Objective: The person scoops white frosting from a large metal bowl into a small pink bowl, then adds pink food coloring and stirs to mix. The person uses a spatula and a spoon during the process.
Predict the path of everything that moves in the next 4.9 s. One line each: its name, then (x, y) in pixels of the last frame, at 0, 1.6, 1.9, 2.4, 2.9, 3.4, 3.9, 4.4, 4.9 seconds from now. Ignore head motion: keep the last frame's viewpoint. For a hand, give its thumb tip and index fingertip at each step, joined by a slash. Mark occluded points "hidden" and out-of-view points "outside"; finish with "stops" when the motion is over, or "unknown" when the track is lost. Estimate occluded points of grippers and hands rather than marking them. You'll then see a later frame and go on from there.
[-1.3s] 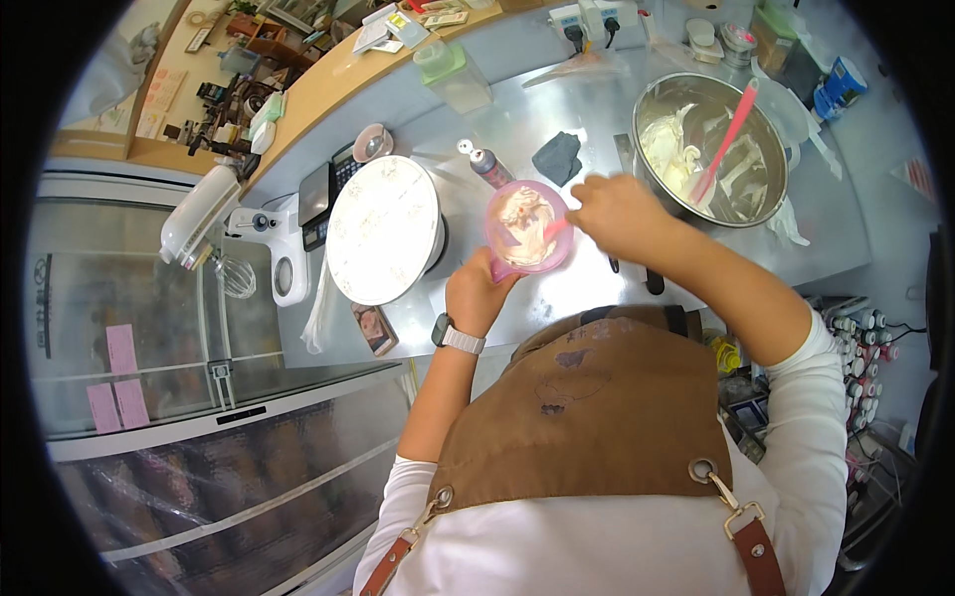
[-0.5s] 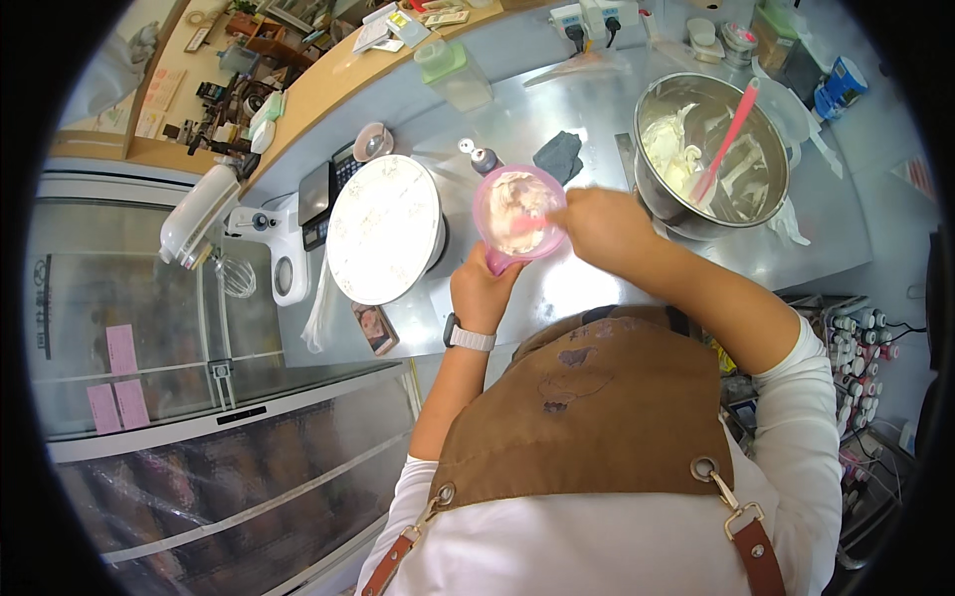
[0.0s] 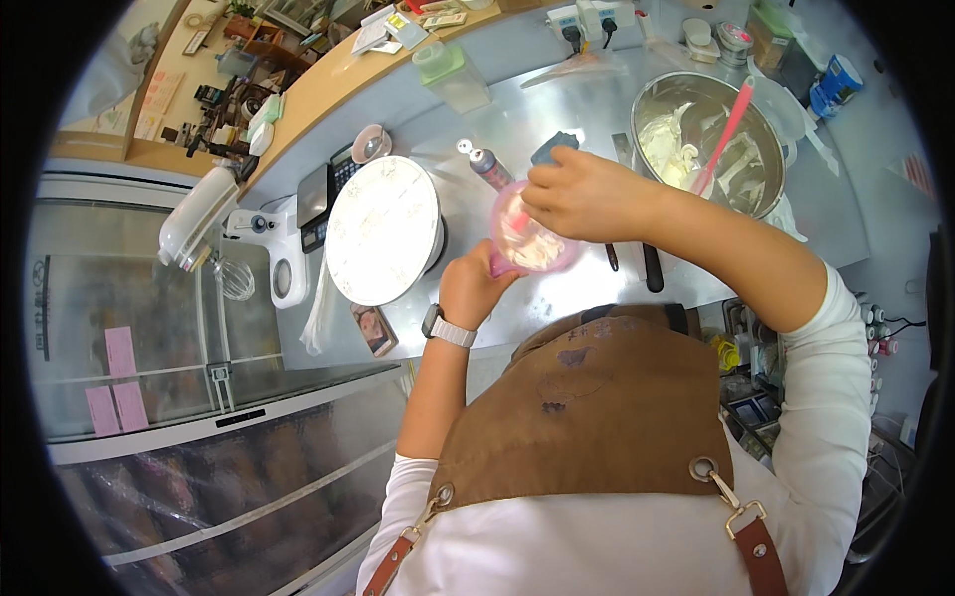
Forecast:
pink plastic cup with handle: (533, 232) (521, 210) (516, 213) (524, 225) (533, 237) (517, 222) (524, 227) (516, 210) (514, 217)
small pink-handled spatula: (521, 219) (548, 228) (551, 208) (556, 231) (546, 207) (548, 216) (555, 231) (543, 178) (552, 210)
left hand: (526, 273)/(497, 259) (519, 257)/(489, 246) (515, 259)/(488, 244) (514, 272)/(489, 252) (503, 274)/(491, 249) (511, 266)/(483, 256) (508, 271)/(486, 255) (515, 257)/(491, 252) (513, 262)/(488, 247)
right hand: (566, 211)/(571, 207) (587, 218)/(576, 224) (591, 209)/(570, 208) (590, 210)/(576, 215) (572, 209)/(575, 204) (589, 214)/(568, 212) (588, 213)/(585, 215) (582, 194)/(569, 191) (598, 210)/(581, 210)

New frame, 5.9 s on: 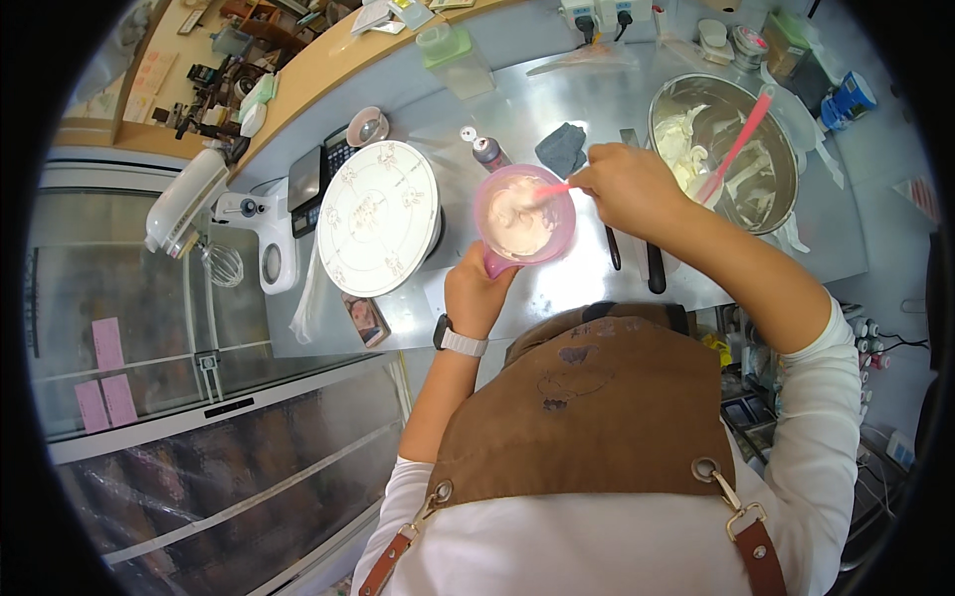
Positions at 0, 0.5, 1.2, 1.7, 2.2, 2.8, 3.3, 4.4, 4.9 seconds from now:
pink plastic cup with handle: (524, 215) (534, 241) stops
small pink-handled spatula: (551, 191) (571, 237) stops
small dark food coloring bottle: hidden hidden hidden hidden hidden hidden (861, 416) (652, 380) (516, 330)
left hand: (521, 261)/(495, 252) (533, 279)/(512, 268) (494, 289)/(477, 267) (519, 283)/(525, 294) (567, 282)/(569, 286) (611, 301)/(596, 300) (610, 297)/(599, 297) (581, 342)/(591, 280) (502, 322)/(490, 277)
right hand: (604, 205)/(587, 199) (598, 223)/(600, 227) (636, 283)/(629, 263) (711, 361)/(699, 373) (810, 399)/(804, 407) (854, 405)/(857, 404) (875, 431)/(875, 432) (620, 286)/(601, 293) (597, 253)/(577, 253)

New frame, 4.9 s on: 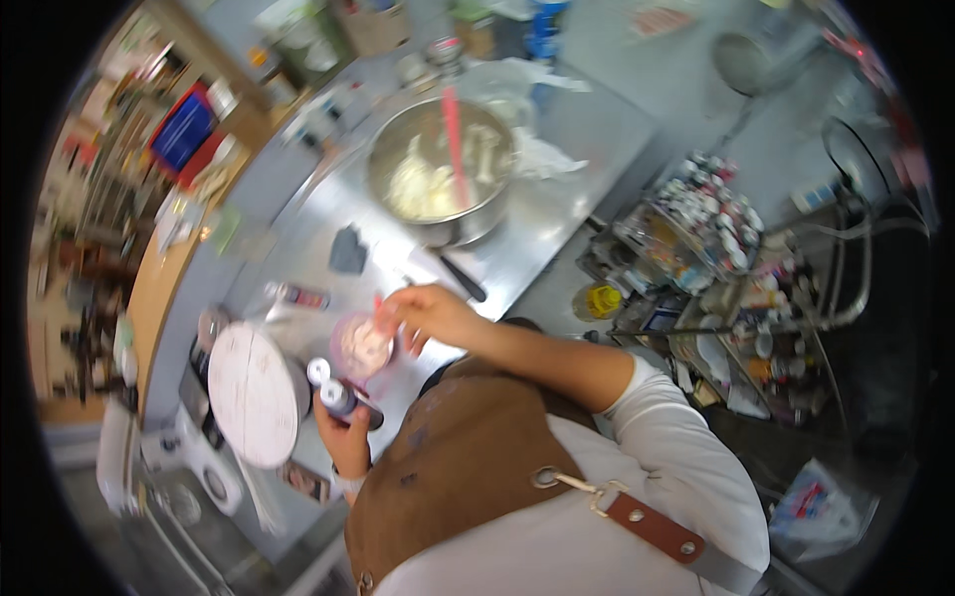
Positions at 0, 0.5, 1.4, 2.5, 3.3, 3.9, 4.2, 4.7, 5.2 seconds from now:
small pink-handled spatula: (379, 313) (374, 331) (387, 301) (655, 236) (740, 195) (796, 189) (725, 144) (378, 209) (335, 296)
small dark food coloring bottle: (340, 401) (337, 421) (349, 395) (291, 329) (304, 321) stops
large pink food coloring bottle: hidden hidden hidden hidden hidden (752, 190) (614, 213) (330, 346) (206, 503)
left hand: (364, 408)/(340, 383) (371, 400)/(346, 397) (383, 375)/(355, 376) (306, 321)/(291, 317) (307, 399)/(297, 394) (367, 394)/(366, 390) (450, 332)/(449, 285) (367, 348)/(322, 322) (223, 488)/(186, 508)
right hand: (389, 310)/(380, 321) (373, 312)/(374, 306) (421, 276)/(411, 277) (631, 253)/(636, 251) (728, 211)/(737, 215) (771, 196)/(782, 188) (665, 192)/(654, 164) (382, 269)/(369, 254) (361, 324)/(356, 325)

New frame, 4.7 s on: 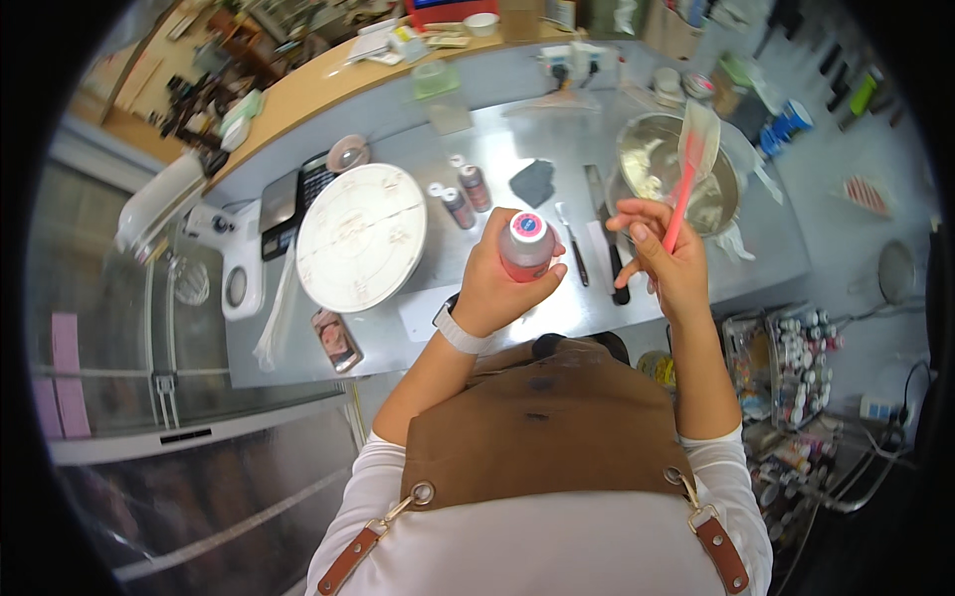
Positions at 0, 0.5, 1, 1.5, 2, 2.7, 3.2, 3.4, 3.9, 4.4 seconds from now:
small pink-handled spatula: (685, 186) (549, 221) (528, 212) (472, 206) (472, 195) (410, 231) (431, 217) (512, 187) (510, 246) (502, 241)
large pink food coloring bottle: (527, 249) (272, 302) (165, 409) (175, 452) (182, 474) (289, 334) (389, 320) (400, 331) (421, 326) (407, 320)
left hand: (562, 275)/(533, 224) (308, 299)/(241, 291) (172, 506)/(155, 509) (167, 458)/(162, 465) (172, 448)/(165, 451) (320, 338)/(255, 314) (412, 315)/(391, 290) (407, 316)/(400, 296) (421, 327)/(422, 292) (383, 308)/(411, 284)
right hand: (634, 226)/(621, 205) (553, 251)/(540, 248) (551, 235)/(539, 234) (516, 222)/(507, 225) (516, 216)/(509, 219) (475, 240)/(470, 244) (482, 231)/(476, 229) (547, 216)/(551, 206) (539, 238)/(544, 229) (677, 264)/(672, 262)

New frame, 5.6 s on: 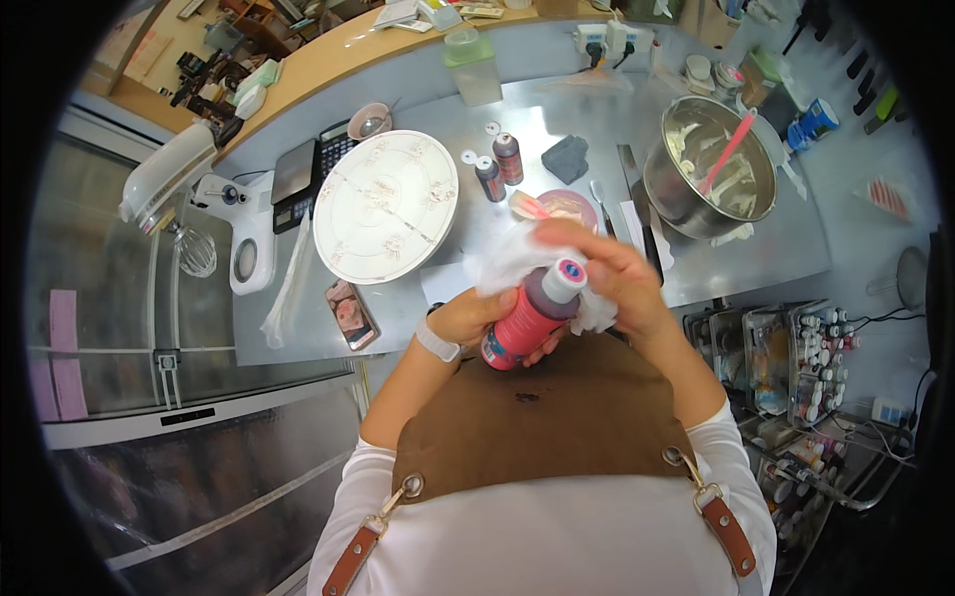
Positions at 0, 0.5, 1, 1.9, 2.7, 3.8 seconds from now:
large pink food coloring bottle: (531, 316) (497, 289) (506, 268) (465, 238) (430, 267) (469, 273)
white tissue: (522, 261) (468, 250) (474, 239) (493, 260) (460, 300) (460, 300)
left hand: (500, 289)/(561, 308) (492, 293)/(497, 259) (530, 297)/(504, 263) (489, 268)/(451, 244) (449, 283)/(417, 262) (484, 282)/(453, 258)
right hand: (601, 264)/(556, 227) (514, 278)/(498, 229) (504, 295)/(494, 230) (518, 277)/(513, 260) (470, 227)/(458, 208) (497, 252)/(497, 244)

